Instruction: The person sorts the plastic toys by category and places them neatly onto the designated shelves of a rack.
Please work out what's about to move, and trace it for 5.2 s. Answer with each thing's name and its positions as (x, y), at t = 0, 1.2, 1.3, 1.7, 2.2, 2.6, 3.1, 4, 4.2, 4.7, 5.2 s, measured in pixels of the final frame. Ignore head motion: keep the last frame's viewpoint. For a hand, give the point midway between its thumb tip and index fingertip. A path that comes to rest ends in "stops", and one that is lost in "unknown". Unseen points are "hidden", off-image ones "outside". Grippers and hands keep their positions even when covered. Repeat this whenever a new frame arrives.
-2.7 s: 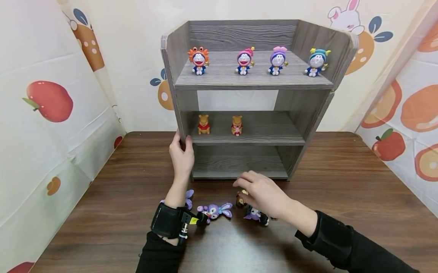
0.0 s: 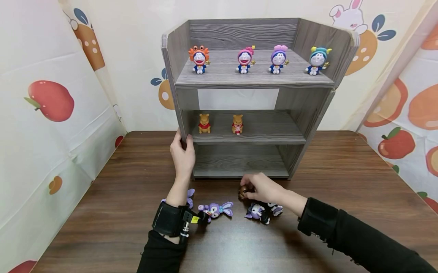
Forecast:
brown owl figurine: (244, 193) (248, 190) (250, 189) (257, 173) (271, 142) (272, 127) (271, 125) stops
right hand: (244, 192) (243, 193) (245, 190) (255, 176) (268, 145) (270, 127) (268, 125) (267, 121) (271, 119) (263, 157) (256, 185)

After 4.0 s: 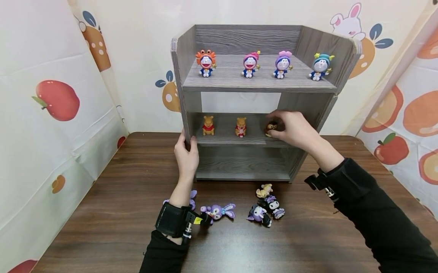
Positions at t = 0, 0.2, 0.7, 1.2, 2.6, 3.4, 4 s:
pale yellow rabbit figurine: (265, 191) (265, 191) (265, 191) (265, 191) hidden (269, 183) (277, 186)
right hand: (271, 124) (275, 122) (267, 159) (258, 187) (258, 194) (269, 185) (276, 182)

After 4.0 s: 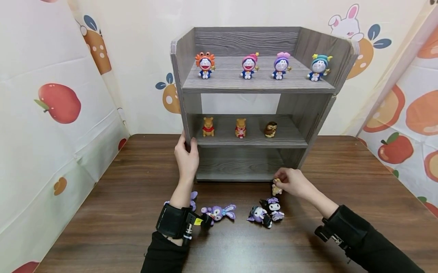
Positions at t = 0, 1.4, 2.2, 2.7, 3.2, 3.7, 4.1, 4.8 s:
pale yellow rabbit figurine: (277, 187) (279, 183) (297, 152) (294, 132) (293, 128) stops
right hand: (276, 182) (277, 183) (296, 152) (294, 130) (296, 125) (295, 126) (294, 126) (291, 130)

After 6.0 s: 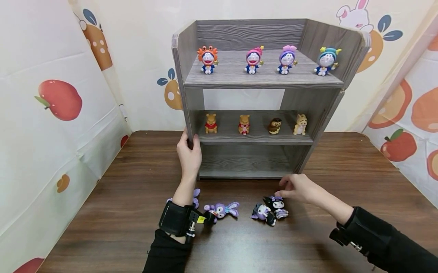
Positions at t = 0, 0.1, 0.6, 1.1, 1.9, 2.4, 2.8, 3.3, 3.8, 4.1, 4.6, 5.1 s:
black-hooded Kuromi figurine in purple dress: (278, 207) (278, 207) (278, 207) (277, 208) (279, 194) (281, 198) (282, 199) (283, 199) (280, 200) (281, 196) (280, 173) (280, 163)
right hand: (279, 192) (278, 194) (278, 197) (278, 203) (281, 190) (286, 198) (285, 200) (284, 201) (284, 199) (284, 195) (283, 171) (284, 163)

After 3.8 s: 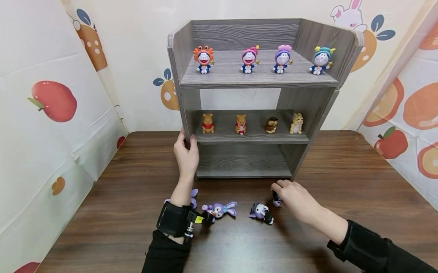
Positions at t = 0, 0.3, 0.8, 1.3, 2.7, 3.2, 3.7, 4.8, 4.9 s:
black-hooded Kuromi figurine in purple dress: (277, 199) (278, 194) (277, 171) (277, 162) (278, 161) (283, 160) stops
right hand: (281, 198) (282, 194) (280, 170) (280, 162) (279, 158) (267, 177) (256, 202) (256, 214) (256, 214)

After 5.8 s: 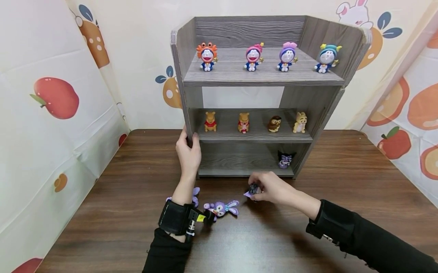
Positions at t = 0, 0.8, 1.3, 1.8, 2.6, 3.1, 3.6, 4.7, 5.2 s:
purple-hooded Kuromi figurine in black dress: (254, 190) (267, 202) (267, 203) (267, 205) (265, 204) (262, 185) (260, 169) (261, 161) (260, 161)
right hand: (251, 193) (268, 206) (268, 207) (271, 209) (266, 209) (261, 188) (261, 172) (262, 165) (260, 163)

